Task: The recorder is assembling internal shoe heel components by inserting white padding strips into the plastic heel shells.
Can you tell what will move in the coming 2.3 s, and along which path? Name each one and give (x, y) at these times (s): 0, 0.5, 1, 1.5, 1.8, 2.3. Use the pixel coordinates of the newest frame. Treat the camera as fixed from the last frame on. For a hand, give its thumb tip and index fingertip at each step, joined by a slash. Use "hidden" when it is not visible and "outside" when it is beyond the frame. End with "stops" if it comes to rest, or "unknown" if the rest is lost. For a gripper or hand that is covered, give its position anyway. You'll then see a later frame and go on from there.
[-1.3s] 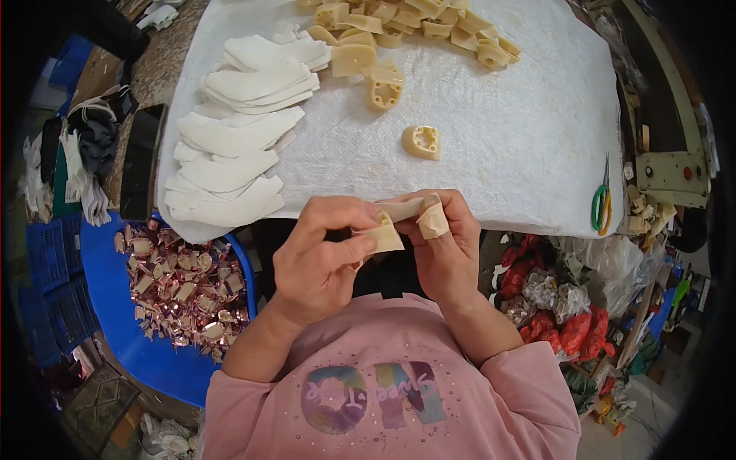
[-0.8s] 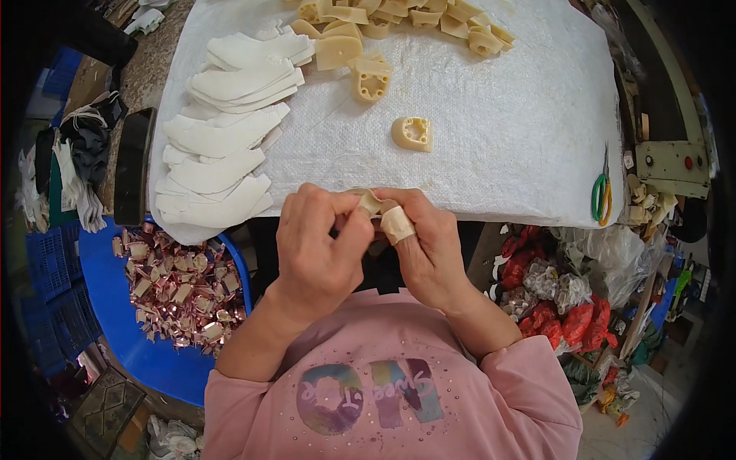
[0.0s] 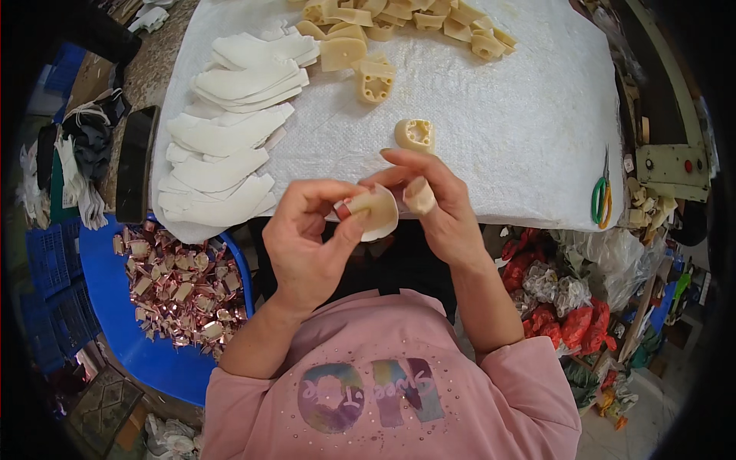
beige plastic heel shell: (371, 214) (379, 217) (381, 210) (368, 227) (372, 231) (370, 233)
white strip with metallic pink face: (375, 192) (378, 191) (364, 188) (382, 216) (363, 206) (361, 218)
left hand: (364, 212)/(354, 200) (372, 212)/(366, 201) (384, 228)/(371, 218) (364, 214)/(377, 169) (346, 222)/(359, 163) (354, 235)/(352, 174)
right hand: (395, 188)/(381, 160) (384, 206)/(390, 194) (390, 215)/(379, 177) (366, 246)/(363, 198) (375, 201)/(361, 185) (366, 225)/(345, 211)

